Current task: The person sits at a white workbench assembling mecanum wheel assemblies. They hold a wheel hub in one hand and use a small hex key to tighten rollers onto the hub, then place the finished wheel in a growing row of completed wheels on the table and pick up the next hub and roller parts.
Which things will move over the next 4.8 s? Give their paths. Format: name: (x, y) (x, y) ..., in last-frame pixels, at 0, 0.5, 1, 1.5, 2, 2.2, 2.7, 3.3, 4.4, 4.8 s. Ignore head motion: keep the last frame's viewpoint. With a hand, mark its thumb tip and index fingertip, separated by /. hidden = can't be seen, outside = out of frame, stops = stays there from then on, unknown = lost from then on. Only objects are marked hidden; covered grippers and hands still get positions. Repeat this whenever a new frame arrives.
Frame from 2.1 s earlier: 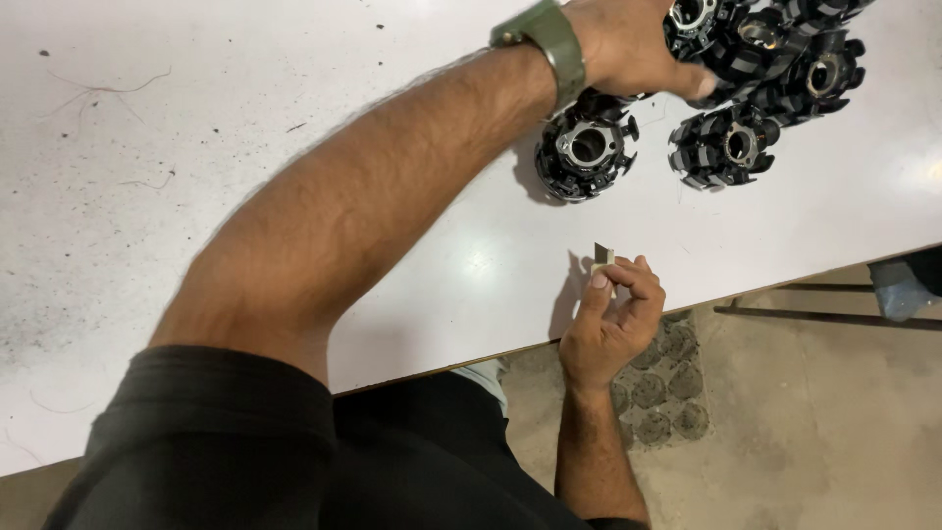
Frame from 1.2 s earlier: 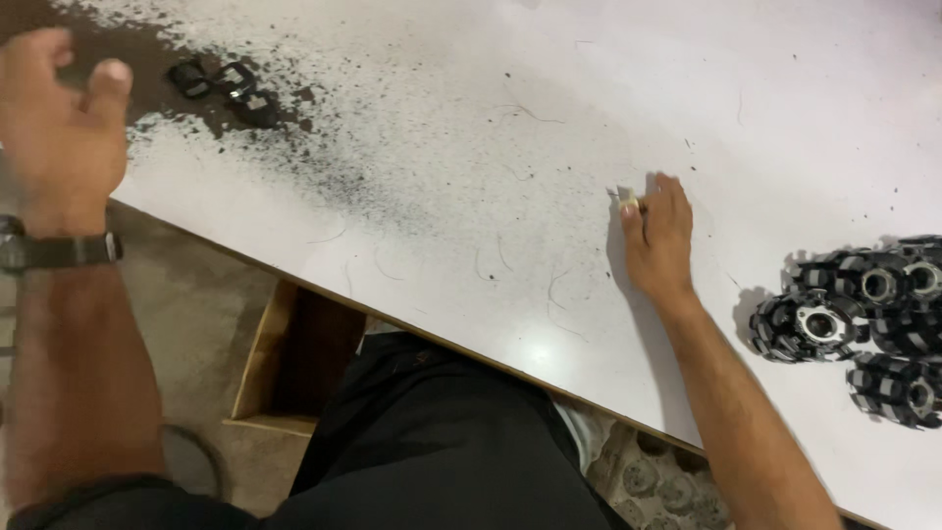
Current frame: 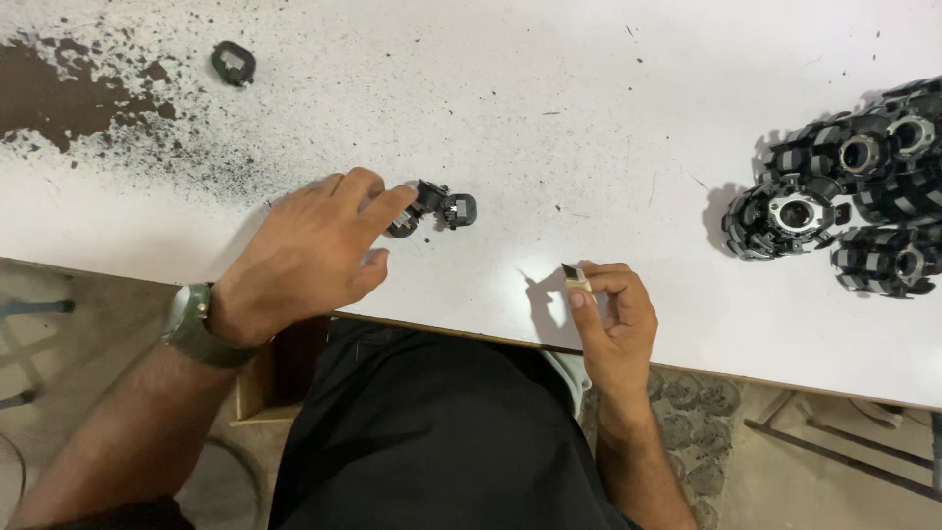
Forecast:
small blade with taped handle: (577, 280) (514, 281) (500, 268) (511, 304) (482, 325) (484, 329) (485, 335) (475, 324) (494, 285) (492, 292)
small black coil with metal core: (402, 221) (467, 291) (470, 291) (470, 293) (467, 294) (467, 293) (468, 294) (465, 293) (472, 315) (467, 318)
small black coil with metal core: (427, 196) (409, 213) stops
left hand: (379, 249)/(406, 192) (473, 319)/(469, 276) (460, 312)/(452, 288) (457, 323)/(455, 292) (443, 311)/(445, 300) (448, 312)/(448, 301) (458, 307)/(454, 299) (449, 312)/(447, 305) (450, 329)/(452, 316) (437, 338)/(438, 327)
right hand: (575, 291)/(582, 289) (489, 341)/(503, 298) (463, 317)/(484, 278) (499, 321)/(512, 310) (473, 330)/(480, 317) (470, 333)/(477, 316) (470, 329)/(478, 318) (477, 325)/(477, 329) (482, 334)/(483, 302) (472, 336)/(479, 304)

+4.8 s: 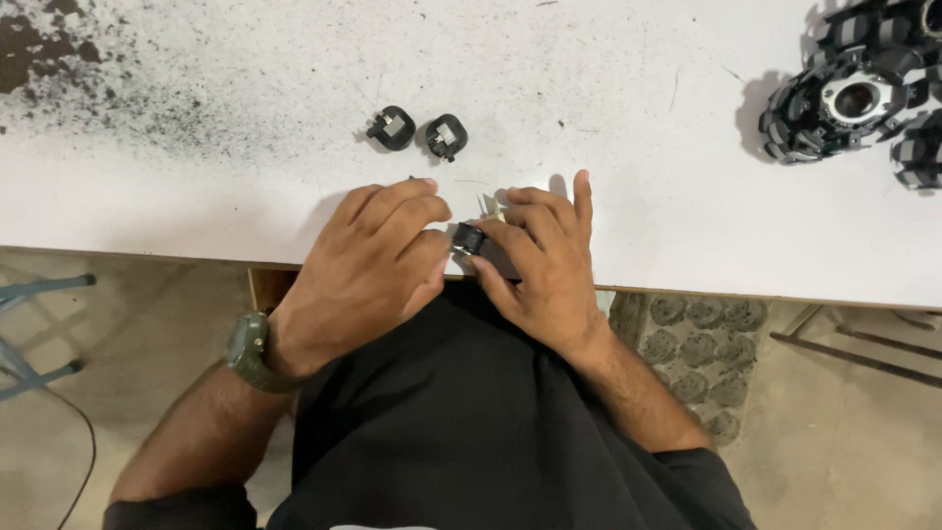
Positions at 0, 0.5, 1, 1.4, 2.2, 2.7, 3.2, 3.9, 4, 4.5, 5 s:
small blade with taped handle: (493, 211) (501, 210) (498, 212) (500, 213) (500, 271) (495, 251) (519, 261) (553, 205) (535, 205) (510, 209) (511, 195)
small black coil with metal core: (467, 238) (469, 234) (471, 235) (472, 238) (480, 237) (492, 234) (498, 228) (541, 155) stops
small black coil with metal core: (446, 135) (446, 135) (446, 135) (446, 135) (446, 135) (446, 135) (446, 135) (461, 167) (468, 198) (479, 224) (476, 225)
left hand: (435, 262)/(435, 250) (437, 244)/(439, 235) (454, 248)/(452, 246) (442, 246)/(439, 241) (456, 258)/(446, 252) (466, 257)/(461, 252) (477, 254)/(465, 246) (471, 192)/(465, 150) (466, 219)/(483, 179) (461, 243)/(473, 224) (450, 246)/(463, 224)
right hand: (475, 260)/(479, 224) (471, 257)/(483, 222) (469, 260)/(482, 228) (475, 262)/(485, 227) (491, 268)/(493, 258) (501, 259)/(499, 250) (508, 259)/(512, 246) (550, 230)/(531, 212) (524, 244)/(520, 217) (494, 251)/(502, 241) (479, 263)/(497, 217)

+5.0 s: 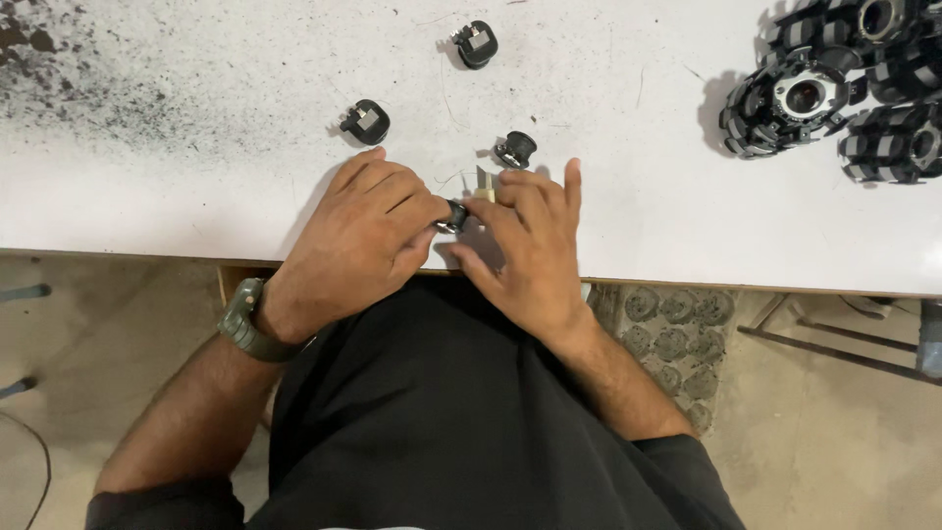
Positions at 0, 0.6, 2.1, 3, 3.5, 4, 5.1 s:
small blade with taped handle: (486, 187) (494, 198) (456, 260) (503, 215) (478, 195) (460, 201) (475, 200)
small black coil with metal core: (452, 216) (450, 217) (443, 217) (449, 211) (444, 218) (436, 228) (440, 226)
left hand: (427, 236)/(439, 214) (431, 274)/(406, 243) (425, 242)/(423, 237) (404, 227)/(401, 187) (411, 225)/(409, 222) (413, 241)/(417, 233) (410, 237)/(403, 236)
right hand: (456, 255)/(473, 208) (458, 246)/(479, 220) (457, 260)/(461, 257) (487, 240)/(475, 224) (445, 241)/(461, 209) (440, 252)/(449, 223) (448, 249)/(461, 220)

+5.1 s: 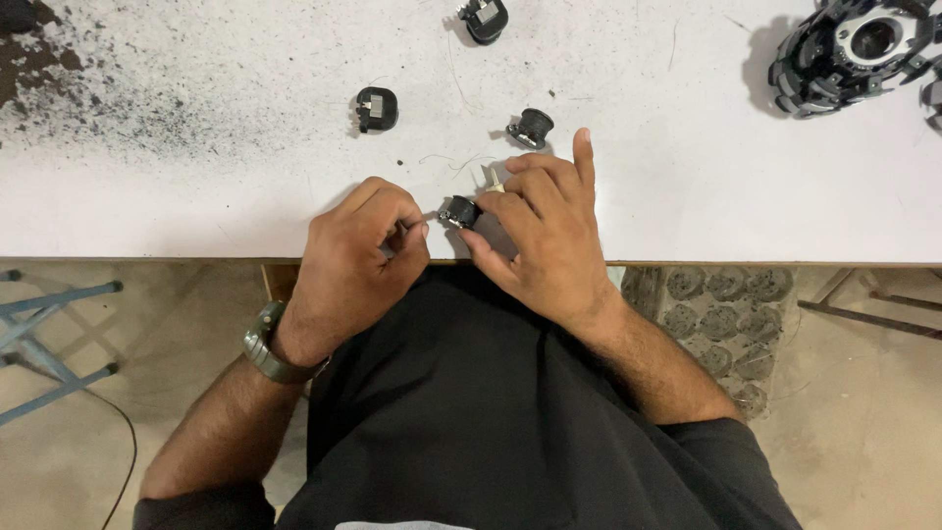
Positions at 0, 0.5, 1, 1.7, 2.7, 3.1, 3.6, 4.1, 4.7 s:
small blade with taped handle: (495, 183) (494, 177) (490, 177) (492, 252) (532, 183) (488, 180) (498, 196) (513, 240) (496, 256)
small black coil with metal core: (459, 212) (458, 208) (456, 209) (476, 213) (539, 114) stops
small black coil with metal core: (375, 109) (375, 109) (375, 109) (375, 109) (403, 125) (458, 217) (468, 215) stops
left hand: (429, 225)/(421, 225) (429, 215)/(429, 202) (426, 209)/(425, 203) (451, 219)/(446, 218) (403, 148)/(396, 112) (441, 244)/(453, 187) (463, 241)/(467, 219) (453, 244)/(447, 238) (455, 239)/(451, 232)
right hand: (469, 234)/(481, 204) (469, 236)/(479, 201) (467, 233)/(479, 198) (484, 249)/(486, 238) (530, 211)/(510, 193) (466, 238)/(474, 198) (469, 244)/(485, 218) (507, 242)/(512, 230) (484, 247)/(484, 242)

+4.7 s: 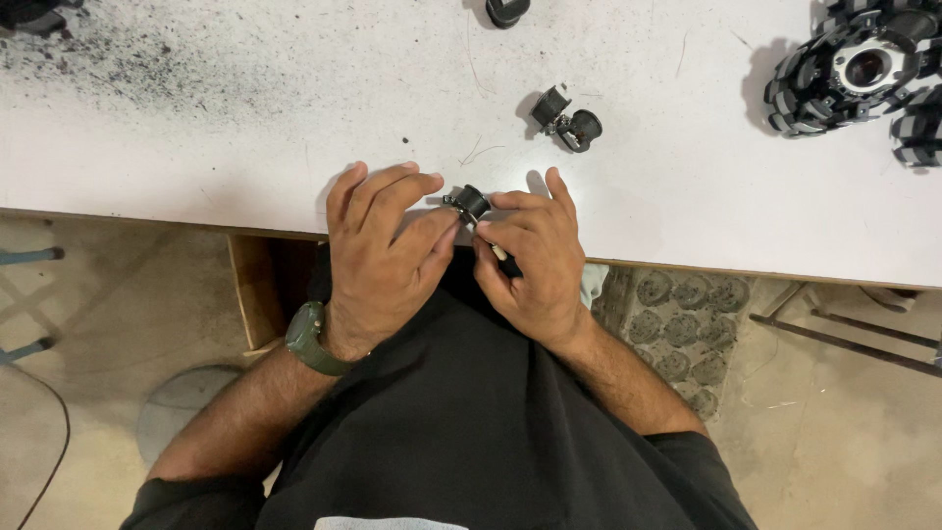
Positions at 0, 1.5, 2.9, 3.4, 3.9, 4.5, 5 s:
small blade with taped handle: (493, 246) (471, 226) (505, 176) (505, 175) (501, 178) (502, 183) (495, 252)
left hand: (453, 225)/(451, 218) (444, 217)/(444, 217) (426, 209)/(427, 201) (429, 216)/(423, 189) (437, 214)/(441, 214) (437, 224)/(431, 215) (458, 225)/(447, 224)
right hand: (481, 237)/(484, 230) (476, 230)/(473, 235) (467, 222)/(488, 195) (466, 224)/(487, 197) (462, 228)/(480, 198) (478, 235)/(485, 204) (487, 246)/(491, 239)

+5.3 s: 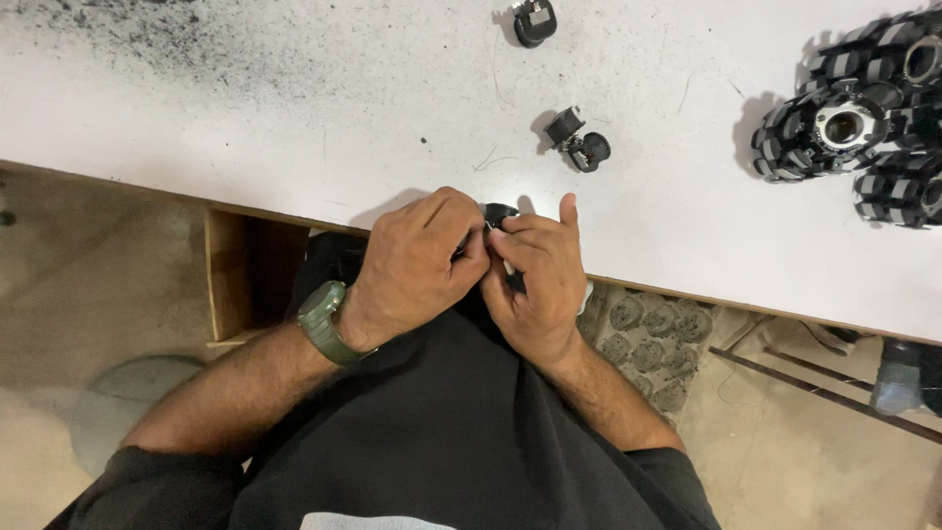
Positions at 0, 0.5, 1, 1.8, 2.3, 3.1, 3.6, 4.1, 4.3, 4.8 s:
small blade with taped handle: (503, 261) (565, 214) (543, 189) (484, 249) (479, 254) (464, 235) (484, 227) (519, 200) (517, 198) (496, 193)
small black coil with metal core: (499, 219) (557, 167) stops
small black coil with metal core: (534, 22) (537, 15) (493, 202) (472, 210) (464, 210) (459, 203) (423, 137) (404, 92) (424, 124) (464, 220)
left hand: (477, 234)/(469, 227) (539, 30)/(518, 2) (461, 210)/(505, 188) (449, 228)/(450, 223) (446, 226)/(442, 228) (440, 222)/(437, 218) (428, 215)/(431, 182) (387, 64)/(365, 21) (432, 136)/(418, 91) (431, 226)/(440, 203)
right hand: (493, 249)/(498, 242) (556, 204)/(559, 189) (503, 231)/(523, 198) (480, 256)/(500, 246) (471, 244)/(478, 238) (467, 242)/(470, 247) (489, 241)/(479, 240) (523, 224)/(507, 213) (518, 222)/(504, 204) (466, 242)/(477, 207)

